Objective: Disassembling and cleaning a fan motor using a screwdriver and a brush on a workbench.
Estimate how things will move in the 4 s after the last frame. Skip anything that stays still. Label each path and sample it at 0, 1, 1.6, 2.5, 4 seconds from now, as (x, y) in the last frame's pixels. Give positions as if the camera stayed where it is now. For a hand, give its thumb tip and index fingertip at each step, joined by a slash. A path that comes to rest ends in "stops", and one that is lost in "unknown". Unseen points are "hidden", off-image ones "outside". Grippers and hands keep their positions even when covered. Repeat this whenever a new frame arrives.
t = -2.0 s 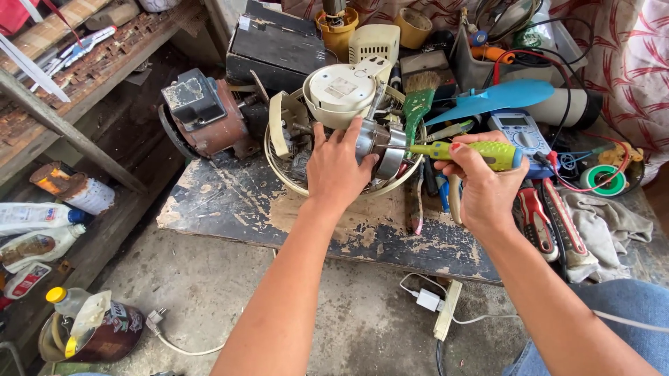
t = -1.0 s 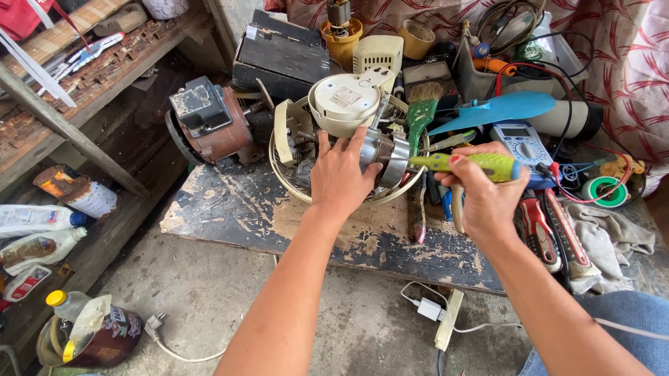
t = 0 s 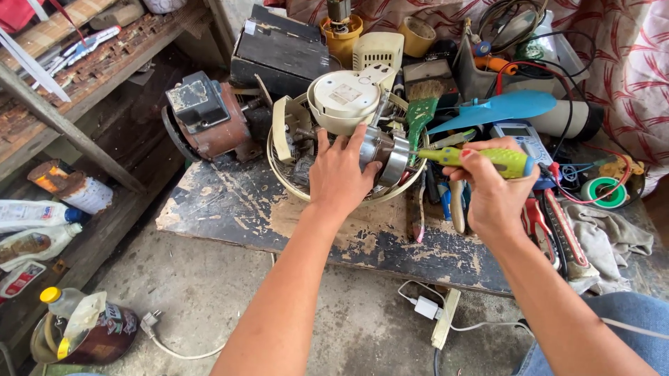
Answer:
yellow-green screwdriver: (476, 160) (465, 167) stops
right hand: (462, 154)/(466, 149) (451, 159)/(451, 151) (451, 160)/(452, 155) (453, 160)/(455, 156) (454, 159)/(458, 157)

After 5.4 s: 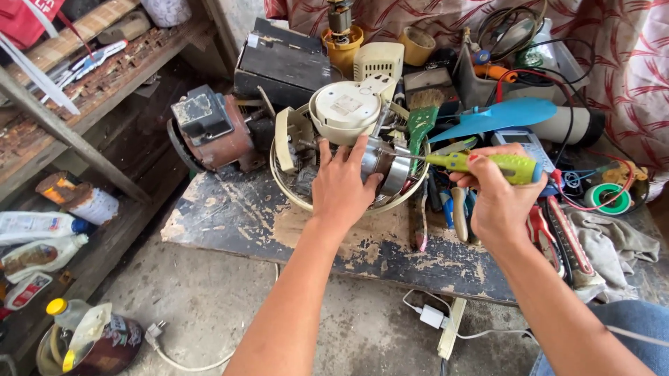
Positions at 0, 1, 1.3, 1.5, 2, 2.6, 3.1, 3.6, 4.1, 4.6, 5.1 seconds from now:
yellow-green screwdriver: (482, 165) (491, 156) (507, 153) (444, 186) (440, 212) stops
green and red paintbrush: (420, 126) (420, 126) (420, 126) (420, 126) (420, 126) (420, 126) (423, 106) (414, 106) (445, 78) (450, 140) (469, 157)
left hand: (378, 175)/(361, 139) (380, 176)/(360, 134) (382, 177)/(361, 135) (381, 177)/(361, 136) (377, 178)/(361, 140) (376, 178)/(361, 139) (377, 179)/(361, 140) (378, 177)/(361, 135) (380, 178)/(359, 135) (377, 187)/(362, 133) (369, 193)/(362, 134)
right hand: (469, 159)/(473, 157) (486, 155)/(500, 160) (496, 158)/(502, 143) (433, 200)/(437, 174) (419, 157)/(424, 148) (418, 149)/(422, 138) (411, 138)/(418, 126) (403, 138)/(404, 122) (461, 71)/(454, 62) (436, 126)/(436, 132) (442, 149)/(443, 157)

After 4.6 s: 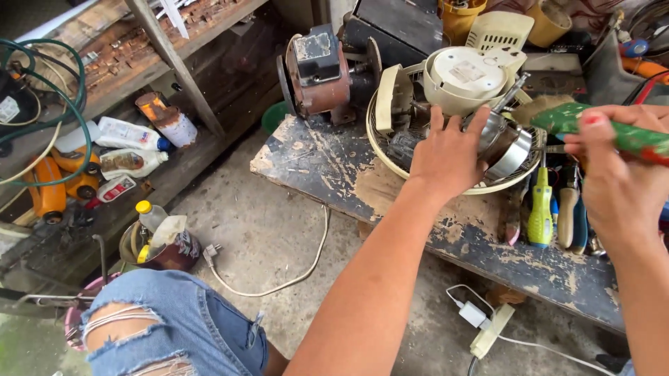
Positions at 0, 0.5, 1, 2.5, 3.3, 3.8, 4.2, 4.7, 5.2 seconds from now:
green and red paintbrush: (606, 128) (636, 149) (641, 152) (639, 143) outside outside (651, 163) (661, 163) outside
left hand: (485, 166)/(485, 105) (473, 171)/(485, 106) (471, 174)/(484, 105) (472, 174)/(481, 106) (460, 168)/(484, 104) (470, 170)/(484, 103) (471, 173)/(483, 105) (472, 172)/(485, 104) (476, 173)/(485, 103)
right hand: (590, 110)/(585, 117) (592, 137)/(591, 146) (609, 158)/(630, 149) (612, 141)/(611, 144) (637, 146)/(631, 152) (647, 142)/(642, 147) (614, 148)/(621, 160) (629, 147)/(628, 158) (632, 141)/(634, 154)

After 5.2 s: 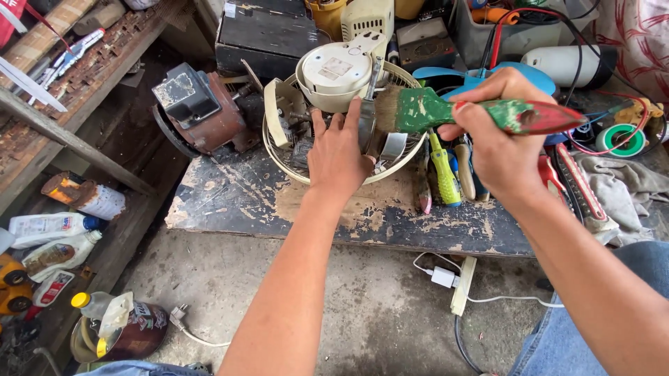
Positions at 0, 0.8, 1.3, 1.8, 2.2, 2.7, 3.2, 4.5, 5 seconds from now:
green and red paintbrush: (476, 113) (489, 107) (492, 106) (489, 107) (487, 112) (501, 103) (497, 104) (487, 108) (491, 105)
right hand: (461, 100)/(465, 112) (480, 103)/(494, 101) (484, 98)/(491, 100) (479, 94)/(486, 99) (478, 106)/(490, 108) (494, 91)/(505, 98) (487, 94)/(501, 97) (480, 101)/(497, 103) (487, 98)/(499, 104)

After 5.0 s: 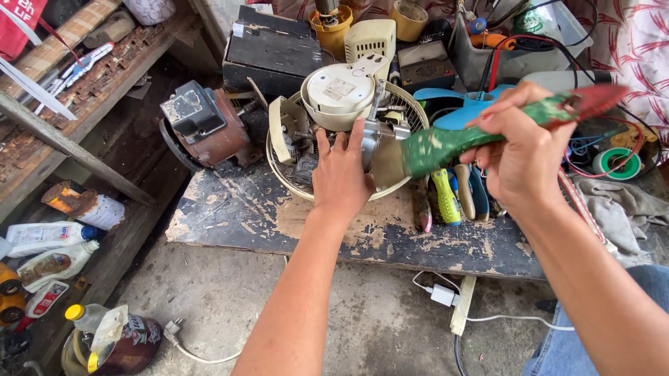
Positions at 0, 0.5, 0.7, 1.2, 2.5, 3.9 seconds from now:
green and red paintbrush: (489, 128) (494, 124) (492, 124) (481, 129) (511, 124) (501, 132)
left hand: (366, 179)/(356, 117) (372, 178)/(356, 116) (376, 181)/(356, 116) (317, 141)/(316, 147) (371, 171)/(345, 130) (369, 134)/(346, 134)
right hand: (485, 121)/(497, 128) (491, 116)/(504, 119) (490, 121)/(503, 118) (471, 121)/(482, 126) (500, 115)/(504, 121) (497, 133)/(503, 133)

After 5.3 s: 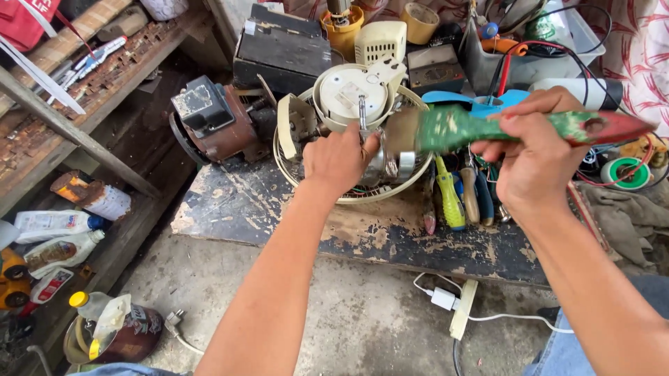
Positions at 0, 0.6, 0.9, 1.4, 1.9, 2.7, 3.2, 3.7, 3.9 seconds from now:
green and red paintbrush: (507, 128) (480, 133) (476, 142) (490, 136) (493, 137) (511, 132) (511, 136) (501, 142) (493, 144)
right hand: (504, 121)/(512, 128) (469, 125)/(479, 123) (461, 137)/(471, 133) (477, 130)/(488, 130) (483, 132)/(486, 136) (503, 129)/(507, 131) (500, 132)/(507, 138) (483, 135)/(486, 141) (479, 135)/(483, 141)

